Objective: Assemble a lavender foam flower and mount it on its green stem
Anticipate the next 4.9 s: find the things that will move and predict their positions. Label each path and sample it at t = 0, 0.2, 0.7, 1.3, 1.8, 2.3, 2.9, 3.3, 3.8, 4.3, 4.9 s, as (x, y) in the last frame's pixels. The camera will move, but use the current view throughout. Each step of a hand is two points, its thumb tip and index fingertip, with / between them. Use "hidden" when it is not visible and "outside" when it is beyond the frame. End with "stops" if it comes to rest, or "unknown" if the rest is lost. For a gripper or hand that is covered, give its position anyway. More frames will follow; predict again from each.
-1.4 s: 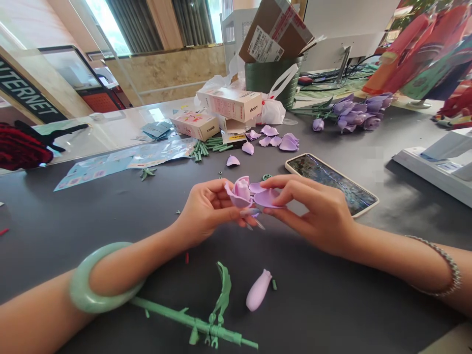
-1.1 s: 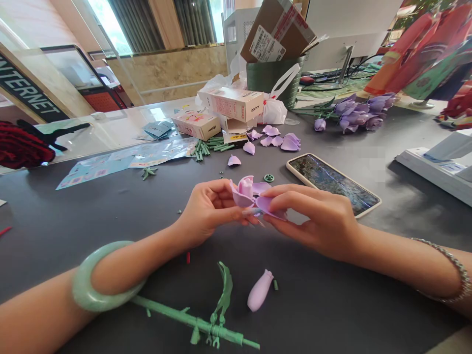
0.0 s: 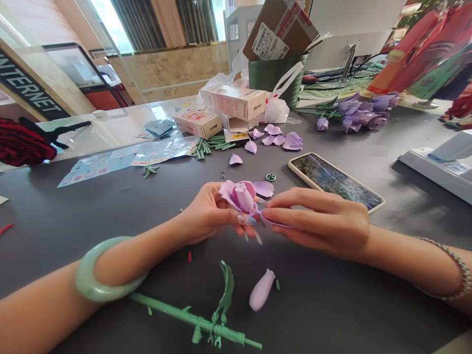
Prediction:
lavender flower bud: (240, 197) (239, 196) (238, 193) (238, 195) (241, 199) (245, 207) (258, 212) (256, 215) (259, 217) (258, 219) (262, 228)
lavender petal: (274, 221) (273, 220) (275, 211) (276, 206) (278, 205) (279, 209) (270, 208) hidden hidden hidden hidden
left hand: (258, 226)/(253, 209) (259, 225)/(252, 208) (260, 221)/(250, 204) (259, 222)/(250, 206) (260, 224)/(249, 210) (266, 230)/(254, 214) (274, 235)/(255, 219) (263, 233)/(255, 225) (269, 246)/(255, 222) (275, 246)/(252, 223) (272, 242)/(245, 230)
right hand: (278, 223)/(265, 219) (279, 220)/(262, 219) (278, 217)/(263, 215) (274, 218)/(260, 215) (277, 218)/(261, 217) (270, 221)/(271, 197) (267, 216)/(257, 197) (268, 222)/(250, 200) (270, 225)/(250, 196) (268, 220)/(247, 200) (271, 231)/(250, 213)

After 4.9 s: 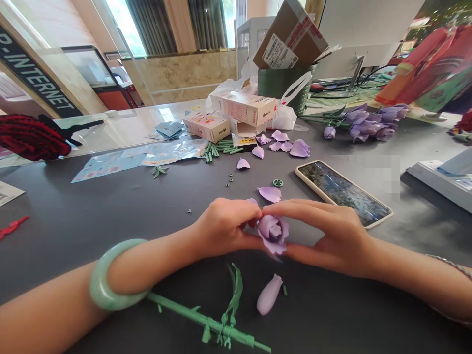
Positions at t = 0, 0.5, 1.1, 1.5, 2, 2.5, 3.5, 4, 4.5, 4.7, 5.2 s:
lavender flower bud: (273, 232) (288, 205) (290, 212) (288, 203) (283, 208) (289, 211) (303, 218) stops
purple flower base ring: hidden (264, 220) (268, 212) (266, 209) (265, 207) (279, 233) (281, 221) (280, 223) (286, 205) (286, 199) (274, 207)
lavender petal: hidden (250, 208) (251, 212) (252, 214) hidden hidden hidden (257, 205) (266, 201) (272, 194) (254, 193)
lavender petal: (269, 194) (269, 194) (269, 194) (269, 194) (269, 194) (272, 205) (286, 191) (279, 202) (287, 184) (292, 178) (285, 190)
green stem with leaves: (210, 324) (210, 324) (210, 324) (210, 324) (210, 324) (210, 324) (210, 324) (208, 329) (206, 334) stops
left hand: (283, 246)/(255, 233) (242, 182)/(246, 197) (264, 226)/(260, 223) (265, 221)/(258, 205) (259, 215)/(262, 215) (268, 231)/(267, 240) (268, 223)/(265, 237) (274, 235)/(264, 243) (271, 227)/(258, 218) (282, 228)/(248, 198) (273, 204)/(251, 223)
right hand: (283, 236)/(264, 217) (282, 211)/(272, 194) (281, 218)/(281, 207) (290, 209)/(280, 195) (270, 229)/(265, 209) (277, 207)/(276, 208) (289, 194)/(286, 202) (285, 209)/(279, 214) (285, 195)/(286, 201) (286, 189)/(287, 194) (278, 201)/(281, 203)

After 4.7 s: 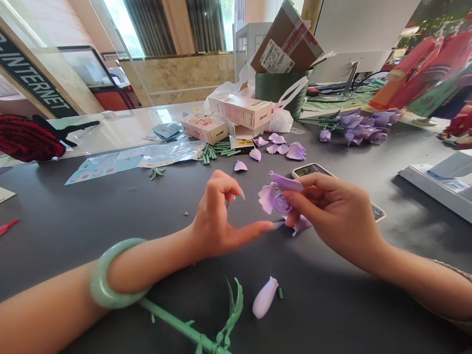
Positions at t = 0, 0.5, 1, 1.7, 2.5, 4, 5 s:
purple flower base ring: (281, 203) (269, 210) (271, 211) (264, 204) (266, 205) (256, 198) (246, 191)
lavender petal: (267, 198) (250, 197) (244, 200) (236, 193) (241, 205) (234, 196) (226, 183)
lavender petal: (286, 183) (279, 195) (281, 199) (290, 190) (287, 189) (271, 182) (252, 168)
left hand: (277, 231)/(243, 202) (268, 207)/(247, 226) (271, 211)/(260, 223) (272, 197)/(264, 212) (274, 214)/(272, 214) (259, 198)/(255, 213) (246, 184)/(244, 167)
right hand: (281, 192)/(283, 197) (273, 204)/(276, 206) (275, 204)/(282, 210) (299, 192)/(289, 179) (294, 188)/(295, 200) (294, 158)/(294, 147) (298, 151)/(291, 147)

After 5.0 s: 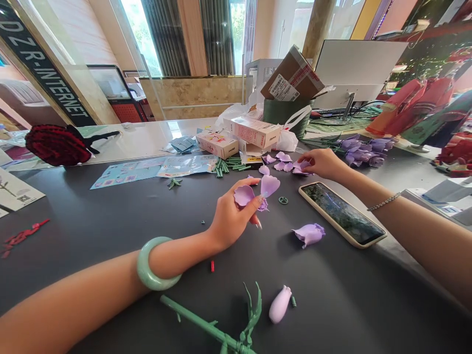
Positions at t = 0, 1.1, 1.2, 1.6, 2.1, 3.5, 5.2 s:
purple flower base ring: (263, 204) (270, 210) (272, 207) (277, 209) (276, 204) (278, 210) (278, 206)
lavender petal: (244, 196) (246, 204) (248, 204) hidden hidden (263, 221) (262, 212)
lavender petal: (270, 185) (286, 192) (286, 188) (274, 192) (262, 190) stops
lavender petal: (302, 165) (294, 221) (296, 218) (301, 206) (302, 198) (304, 198) (297, 197)
left hand: (264, 198)/(260, 183) (263, 198)/(278, 194) (265, 199)/(278, 195) (278, 214)/(282, 225) (279, 210)/(277, 218) (281, 204)/(272, 227) (279, 213)/(274, 219)
right hand: (304, 169)/(298, 165) (276, 214)/(274, 221) (279, 209)/(278, 217) (283, 208)/(282, 214) (287, 201)/(281, 192) (292, 185)/(301, 197) (298, 183)/(306, 192)

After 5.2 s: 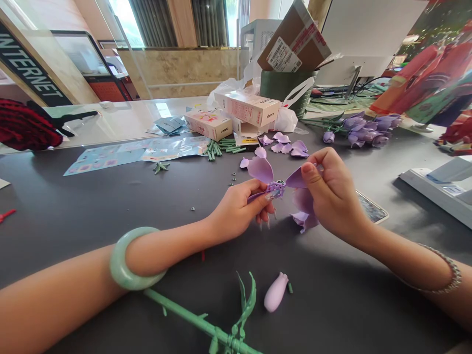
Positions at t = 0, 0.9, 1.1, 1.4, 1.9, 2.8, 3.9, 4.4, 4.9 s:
purple flower base ring: (276, 189) (276, 191) (279, 191) (278, 190) (277, 192) (269, 183) (287, 210) (292, 214) (280, 193)
lavender petal: (257, 196) (258, 199) (257, 200) (256, 198) (256, 199) (254, 203) (261, 212) (261, 218) (257, 205)
lavender petal: (260, 170) (264, 168) (263, 169) (262, 168) (261, 172) (250, 164) (286, 239) (295, 238) (294, 219)
lavender petal: (297, 178) (292, 187) (299, 178) (301, 178) (296, 183) (288, 166) (291, 178) (285, 182) (267, 169)
lavender petal: (305, 202) (295, 209) (303, 200) (305, 200) (301, 204) (306, 199) hidden hidden (313, 193)
left hand: (276, 196)/(270, 203) (285, 200)/(272, 209) (285, 197)/(271, 208) (286, 196)/(270, 207) (284, 198)/(268, 210) (271, 178)/(263, 200) (276, 201)/(280, 215) (297, 215)/(283, 228) (286, 194)/(273, 211)
right hand: (300, 161)/(308, 172) (297, 168)/(306, 179) (303, 160)/(315, 174) (306, 158)/(318, 174) (303, 162)/(309, 178) (281, 170)/(295, 161) (280, 193)/(289, 208) (276, 199)/(284, 209) (285, 170)/(281, 173)

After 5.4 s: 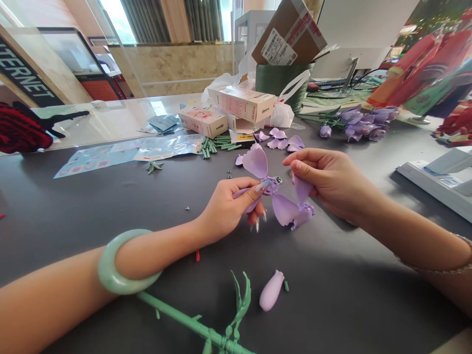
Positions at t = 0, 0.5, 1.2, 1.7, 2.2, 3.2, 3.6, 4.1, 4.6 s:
lavender petal: (302, 187) (300, 166) (296, 174) (291, 179) (295, 172) (299, 177) (299, 177) (300, 178) (293, 181)
left hand: (276, 187)/(265, 203) (272, 186)/(263, 203) (272, 190)/(264, 204) (276, 197)/(265, 211) (275, 192)/(263, 208) (271, 191)/(263, 204) (266, 191)/(262, 204) (270, 191)/(262, 207) (268, 195)/(263, 214)
right hand: (281, 164)/(284, 168) (280, 173)/(289, 160) (274, 181)/(286, 176) (266, 189)/(278, 184) (277, 176)/(284, 172) (276, 182)/(288, 178) (277, 180)/(289, 178) (275, 180)/(288, 181) (270, 183)/(279, 185)

